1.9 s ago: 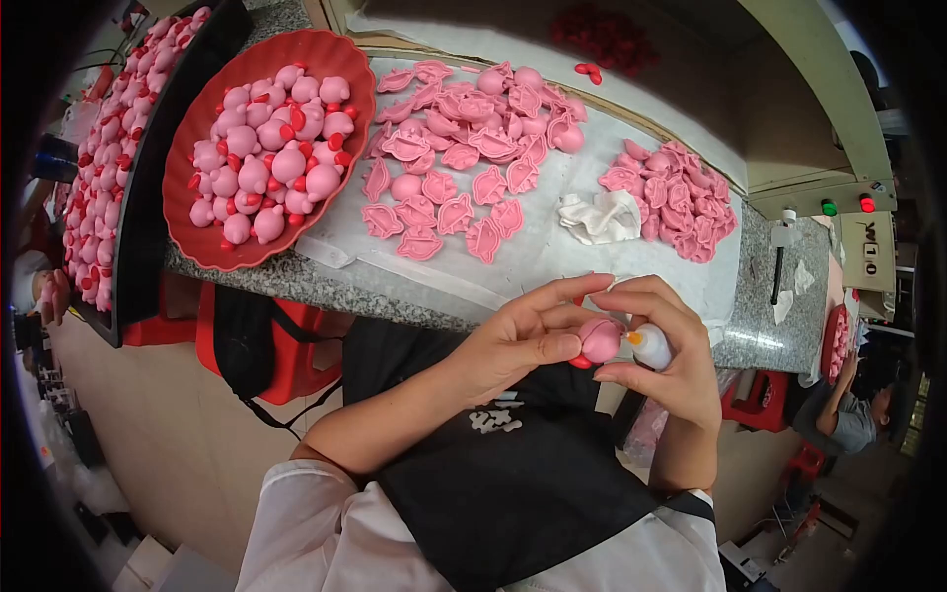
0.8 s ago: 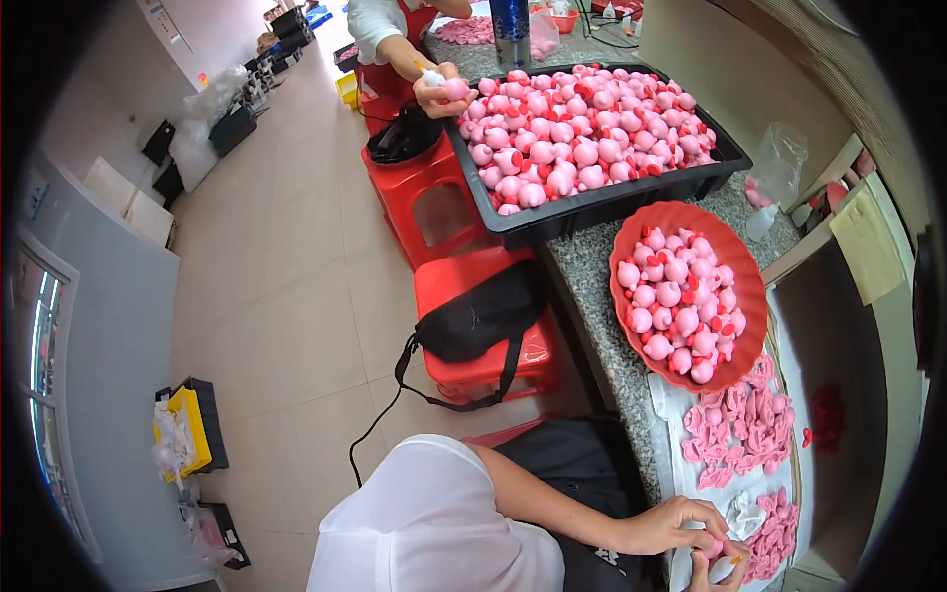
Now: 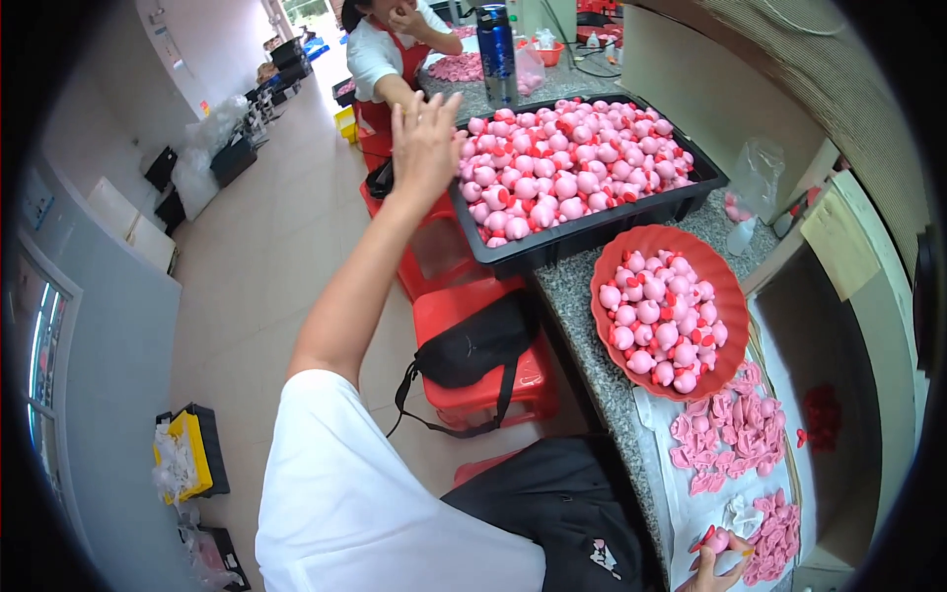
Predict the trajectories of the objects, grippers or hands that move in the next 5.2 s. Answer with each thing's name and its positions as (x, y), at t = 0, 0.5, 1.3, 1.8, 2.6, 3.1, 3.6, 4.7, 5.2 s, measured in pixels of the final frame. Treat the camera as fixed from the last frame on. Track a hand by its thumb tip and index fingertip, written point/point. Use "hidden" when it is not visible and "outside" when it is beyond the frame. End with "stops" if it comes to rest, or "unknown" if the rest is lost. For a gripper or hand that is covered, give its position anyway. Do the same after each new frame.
pink round toy with red feet: (715, 540) (724, 561) (712, 569) (701, 560) (692, 559) (686, 560) (687, 555) (684, 559) (691, 561)
white glue bottle with orange nozzle: (728, 561) (731, 582) (725, 585) (712, 574) (694, 571) (688, 570) (689, 566) (690, 568) (694, 588)
pink round toy with red feet: (519, 175) (626, 260) (727, 505) stops
left hand: (463, 131)/(456, 98) (626, 268)/(652, 234) (687, 585)/(727, 550) (685, 569)/(713, 549) (692, 562)/(713, 545) (688, 561)/(712, 542) (689, 560)/(714, 540) (683, 566)/(707, 543) (675, 571)/(701, 550)
right hand: (711, 543)/(729, 537) (710, 564)/(733, 561) (709, 577)/(721, 564) (705, 568)/(706, 553) (705, 568)/(689, 548) (700, 567)/(684, 547) (699, 565)/(678, 545) (702, 564)/(678, 544) (671, 563)/(704, 557)

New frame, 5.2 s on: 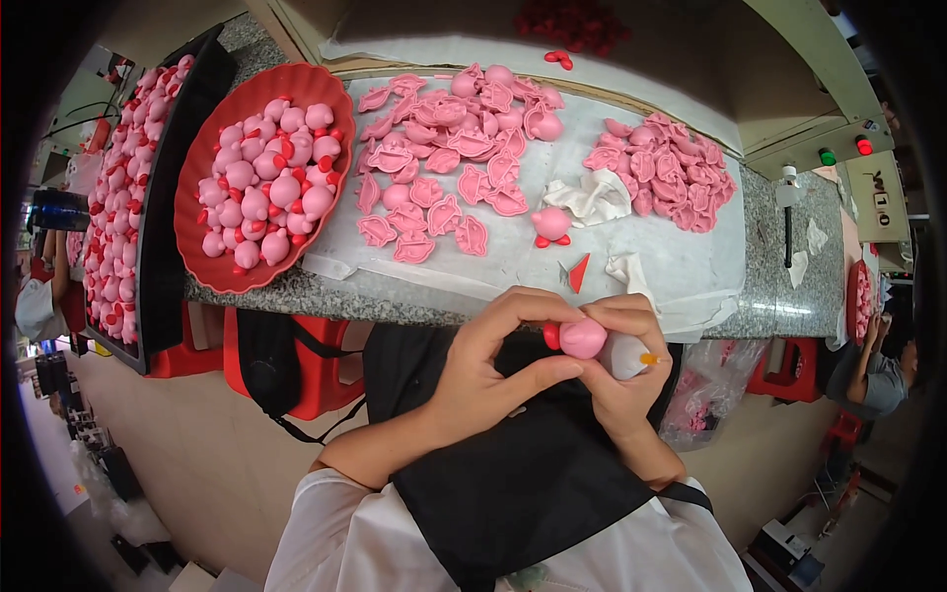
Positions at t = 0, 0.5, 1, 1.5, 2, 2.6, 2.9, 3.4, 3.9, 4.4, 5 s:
pink round toy with red feet: (579, 337) (571, 343) (562, 336) (560, 338) (550, 331) (557, 330) (566, 353) (575, 357) (564, 341) (559, 327) (572, 350)
white glue bottle with orange nozzle: (627, 357) (622, 357) (628, 345) (630, 341) (687, 314) (653, 293) (646, 344) (704, 312) (646, 348) (727, 311) (636, 347)
small crumpled white tissue: (629, 275) (629, 275) (629, 275) (629, 275) (629, 275) (627, 277) (577, 331) (659, 299) (597, 331) (693, 294) (574, 325)
left hand: (569, 371)/(570, 319) (544, 349)/(555, 326) (529, 352)/(540, 326) (568, 370)/(563, 306) (530, 326)/(576, 318) (538, 323)/(574, 312) (552, 332)/(587, 319) (559, 355)/(595, 348) (576, 349)/(568, 315) (548, 326)/(573, 308) (560, 336)/(589, 318)
right hand: (559, 359)/(591, 316) (546, 379)/(580, 326) (576, 362)/(591, 328) (577, 357)/(587, 331) (651, 322)/(654, 283) (636, 292)/(643, 275) (591, 352)/(605, 328) (663, 295)/(676, 281) (597, 342)/(620, 322) (693, 294)/(708, 292) (584, 342)/(600, 325)

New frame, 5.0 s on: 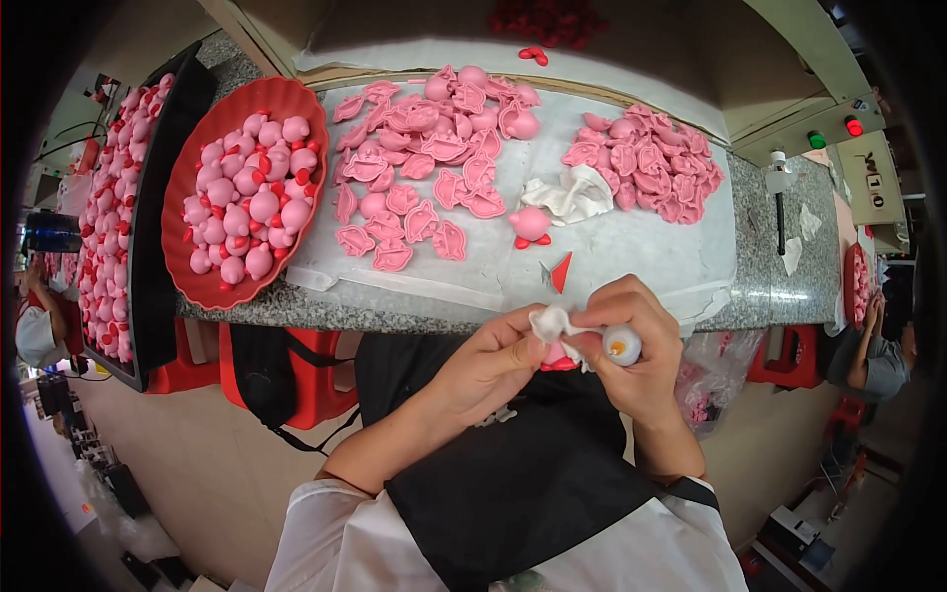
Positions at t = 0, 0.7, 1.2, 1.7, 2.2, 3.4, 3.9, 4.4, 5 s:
pink round toy with red feet: (555, 352) (566, 354) (570, 371) (569, 379) (561, 355) (559, 374) (559, 353) (574, 358) (569, 358)
white glue bottle with orange nozzle: (621, 346) (695, 309) (623, 335) (627, 345) (650, 265) (625, 348) (673, 329) (681, 308) (638, 355)
small crumpled white tissue: (553, 327) (650, 277) (634, 250) (634, 250) (626, 244) (556, 357) (616, 331) (631, 290) (636, 255)
left hand: (541, 338)/(572, 319) (549, 348)/(586, 338) (543, 347)/(591, 365) (549, 351)/(595, 360) (558, 371)/(575, 343) (540, 375)/(568, 337) (548, 373)/(576, 341) (558, 342)/(592, 334) (583, 380)/(577, 331)
right hand: (567, 344)/(582, 325) (650, 288)/(668, 278) (598, 372)/(575, 345) (585, 378)/(577, 359) (640, 266)/(643, 249) (568, 365)/(580, 342) (620, 333)/(637, 311) (638, 290)/(652, 285) (586, 365)/(593, 343)

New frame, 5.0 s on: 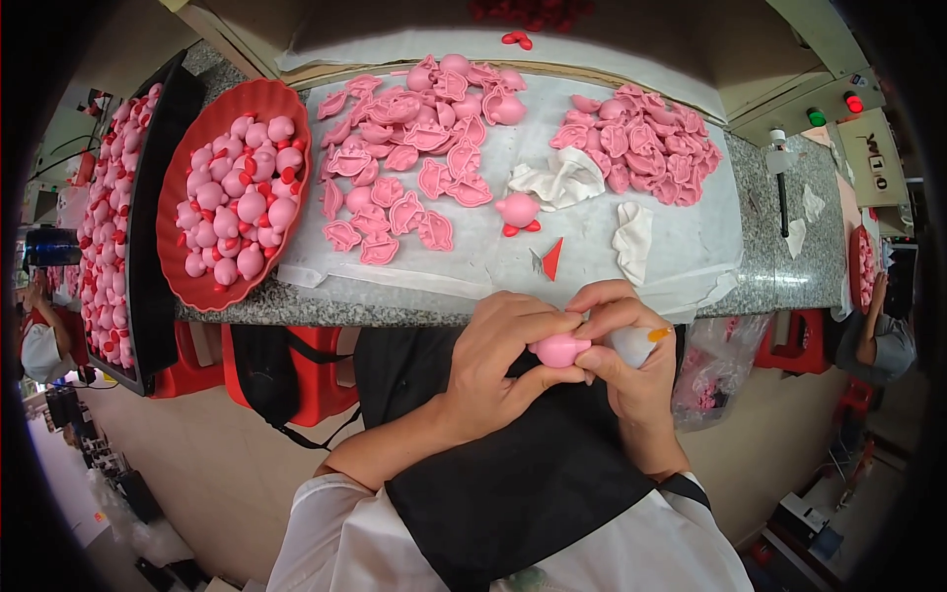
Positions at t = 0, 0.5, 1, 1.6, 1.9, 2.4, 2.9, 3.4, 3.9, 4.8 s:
pink round toy with red feet: (561, 349) (574, 335) (545, 309) (549, 338) (542, 325) (536, 333) (546, 340) (552, 332) (546, 333) (543, 330)
white glue bottle with orange nozzle: (633, 345) (611, 318) (602, 325) (610, 317) (601, 318) (595, 307) (599, 314) (615, 355) (608, 352) (619, 334)
left hand: (576, 371)/(567, 320) (559, 363)/(558, 319) (538, 314)/(534, 284) (539, 390)/(560, 314) (549, 359)/(539, 279) (527, 346)/(552, 288) (538, 347)/(558, 296) (545, 354)/(543, 299) (541, 358)/(536, 317) (552, 359)/(544, 308)
right hand: (579, 356)/(584, 333) (597, 338)/(593, 313) (548, 328)/(566, 280) (578, 318)/(565, 296) (572, 321)/(560, 294) (562, 326)/(543, 297) (565, 340)/(550, 316) (548, 362)/(565, 310) (543, 362)/(560, 318) (562, 342)/(568, 322)

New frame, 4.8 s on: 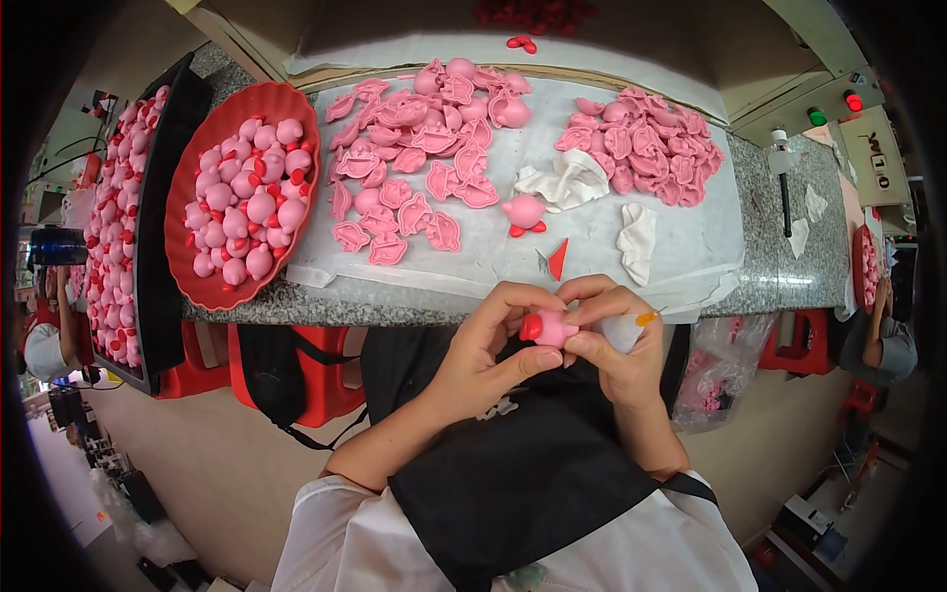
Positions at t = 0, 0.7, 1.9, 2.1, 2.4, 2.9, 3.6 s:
pink round toy with red feet: (550, 327) (543, 325) (486, 303) (494, 308) (508, 314) (516, 313) (521, 314)
white glue bottle with orange nozzle: (624, 330) (664, 268) (585, 266) (619, 285) (605, 279) (607, 286) (610, 287)
small crumpled white tissue: (636, 241) (637, 233) (667, 232) stops
small red triangular blade: (556, 259) (556, 259) (555, 256) (569, 282) (552, 276) (552, 287) (555, 290)
left hand: (559, 355)/(551, 305) (557, 360)/(535, 314) (504, 324)/(487, 281) (513, 329)/(496, 284) (520, 331)/(513, 293) (530, 333)/(522, 296) (530, 330)/(526, 291)
right hand: (569, 339)/(575, 318) (655, 252)/(661, 239) (564, 264)/(583, 254) (564, 292)/(580, 281) (551, 289)/(569, 286) stops

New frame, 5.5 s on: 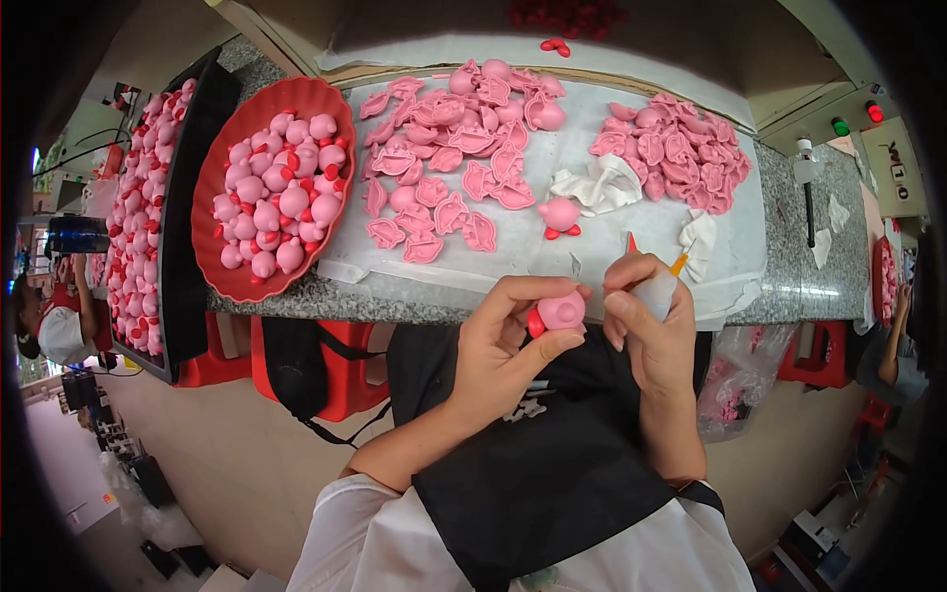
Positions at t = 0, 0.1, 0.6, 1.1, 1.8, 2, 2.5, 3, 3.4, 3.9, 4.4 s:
white glue bottle with orange nozzle: (657, 293) (653, 296) (615, 326) (650, 270) (650, 273) (676, 317) (644, 330) (641, 338) (639, 340) (640, 341) (672, 275)
small red triangular blade: (630, 246) (631, 249) (634, 252) (627, 252) (628, 260) (622, 295) (579, 303) (576, 307) (577, 312) (578, 311) (639, 254)
left hand: (576, 339)/(565, 290) (578, 339)/(566, 288) (573, 335)/(555, 286) (571, 338)/(564, 279) (574, 335)/(546, 287) (575, 338)/(548, 286) (572, 334)/(554, 287) (574, 334)/(558, 289) (573, 333)/(558, 289) (577, 339)/(565, 294) (577, 339)/(552, 278)
right hand: (611, 298)/(615, 285) (607, 303)/(613, 290) (564, 327)/(572, 280) (635, 267)/(651, 255) (647, 271)/(653, 261) (629, 310)/(636, 297) (589, 329)/(600, 303) (591, 333)/(599, 306) (591, 336)/(602, 312) (593, 329)/(601, 317) (664, 274)/(669, 257)

